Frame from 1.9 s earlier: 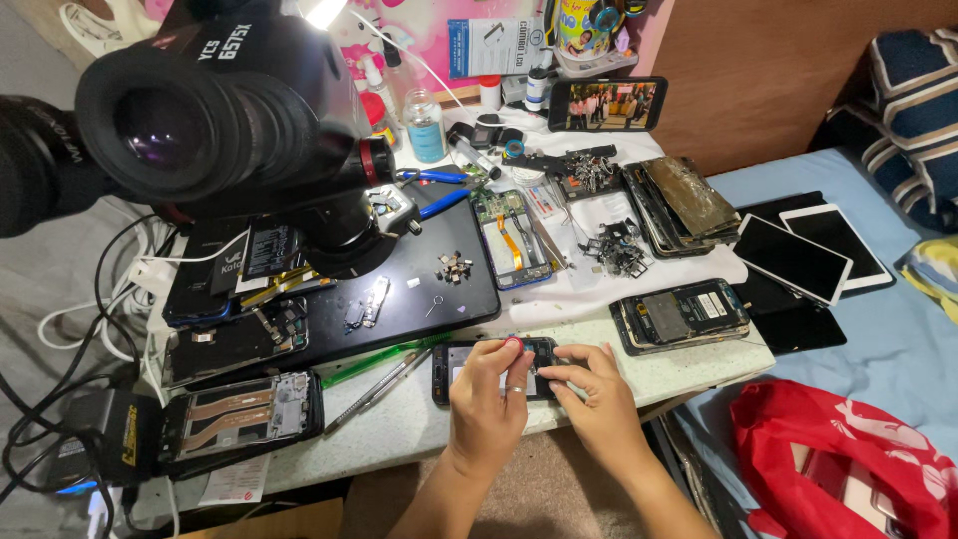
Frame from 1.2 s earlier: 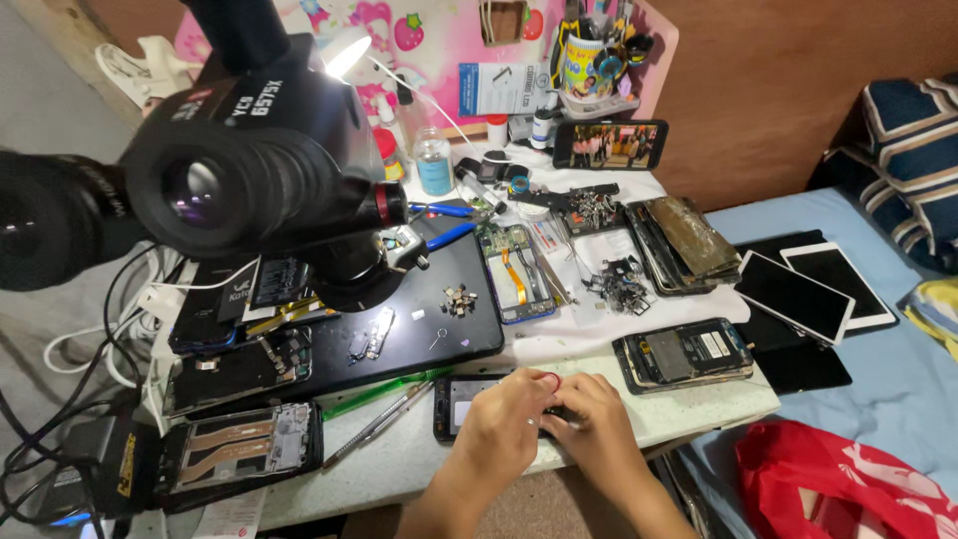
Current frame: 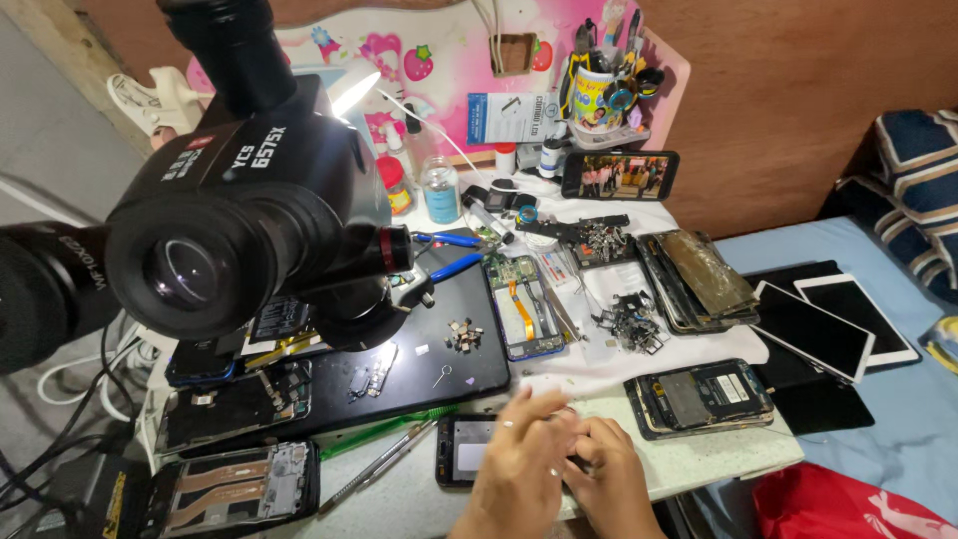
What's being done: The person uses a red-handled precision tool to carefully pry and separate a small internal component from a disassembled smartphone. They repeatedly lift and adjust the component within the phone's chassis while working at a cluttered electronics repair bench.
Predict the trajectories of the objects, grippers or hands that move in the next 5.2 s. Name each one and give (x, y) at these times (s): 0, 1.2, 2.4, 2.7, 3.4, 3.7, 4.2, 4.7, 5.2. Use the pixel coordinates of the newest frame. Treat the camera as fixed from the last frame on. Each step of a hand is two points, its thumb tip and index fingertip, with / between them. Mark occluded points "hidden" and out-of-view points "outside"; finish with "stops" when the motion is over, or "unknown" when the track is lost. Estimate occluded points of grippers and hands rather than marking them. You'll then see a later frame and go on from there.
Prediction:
red-capped precision screwdriver: (564, 424) (559, 434) (556, 441) (549, 439) (533, 432) (550, 432) (532, 430) (505, 432) (511, 431)
left hand: (550, 453)/(562, 434) (560, 452)/(553, 430) (563, 456)/(556, 438) (558, 445)/(548, 433) (550, 434)/(532, 422) (566, 438)/(550, 424) (548, 436)/(528, 425) (519, 427)/(490, 418) (520, 427)/(489, 420)

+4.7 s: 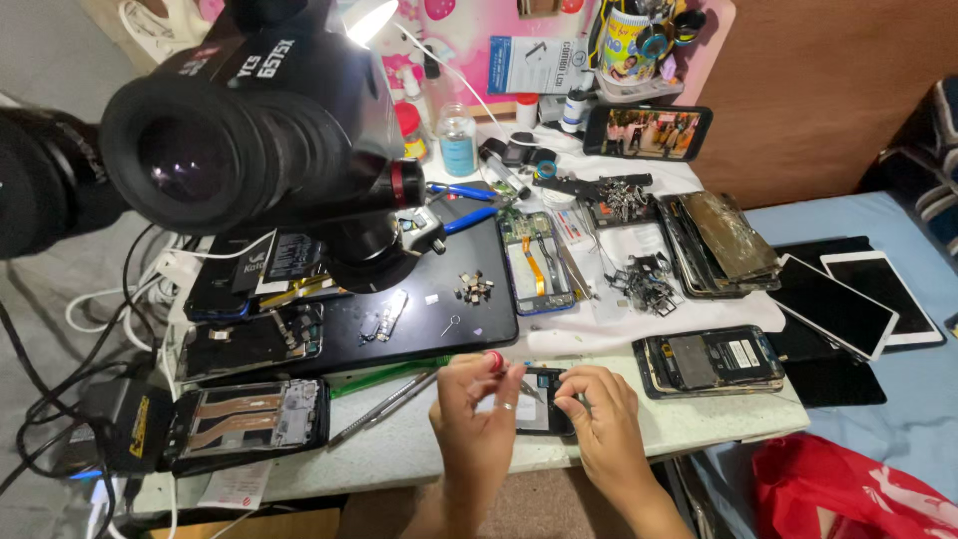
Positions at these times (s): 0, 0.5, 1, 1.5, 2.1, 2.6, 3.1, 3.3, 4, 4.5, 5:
red-capped precision screwdriver: (506, 376) (512, 376) (393, 386) (404, 394) (406, 388) (411, 381) (420, 373) (419, 372) (429, 368) (421, 361) (431, 358)
left hand: (520, 372)/(492, 362) (521, 373)/(491, 365) (391, 387)/(359, 377) (407, 402)/(379, 388) (411, 398)/(393, 384) (419, 392)/(406, 377) (432, 379)/(424, 366) (430, 373)/(420, 363) (450, 361)/(438, 350) (436, 356)/(417, 351) (443, 363)/(433, 347)
right hand: (557, 397)/(561, 393) (553, 399)/(565, 395) (526, 434)/(541, 383) (531, 436)/(549, 378) (529, 434)/(551, 374) (531, 435)/(551, 375) (531, 437)/(551, 375) (531, 435)/(553, 369) (532, 434)/(549, 374) stops

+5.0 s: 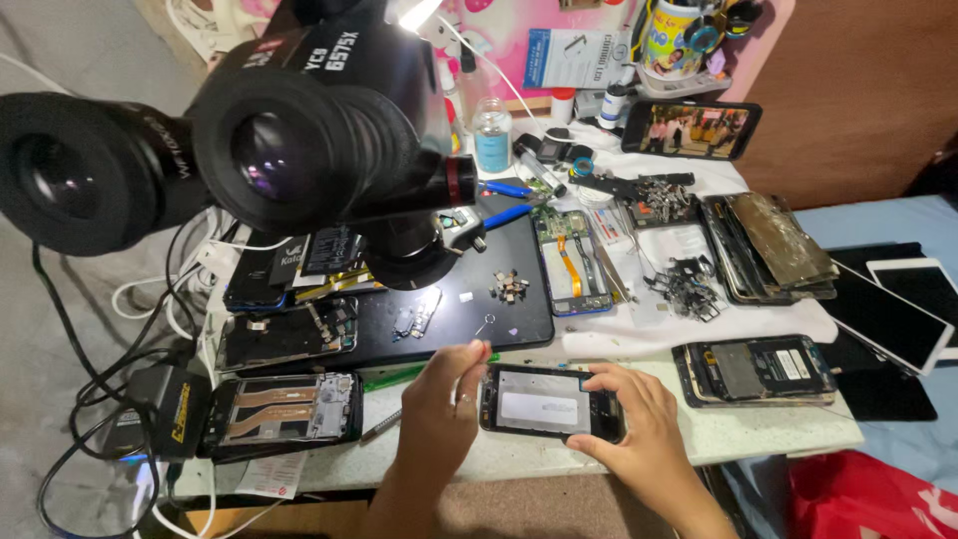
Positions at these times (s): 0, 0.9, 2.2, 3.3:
black disassembled smartphone with white label: (551, 403) (552, 400) (563, 391) (569, 393)
red-capped precision screwdriver: (476, 358) (458, 366) (495, 349) (482, 366)
left hand: (487, 363)/(478, 347) (488, 360)/(468, 352) (500, 373)/(498, 348) (488, 363)/(464, 344)
right hand: (572, 441)/(592, 385) (573, 442)/(592, 387) (564, 408)/(568, 379) (528, 393)/(530, 383)

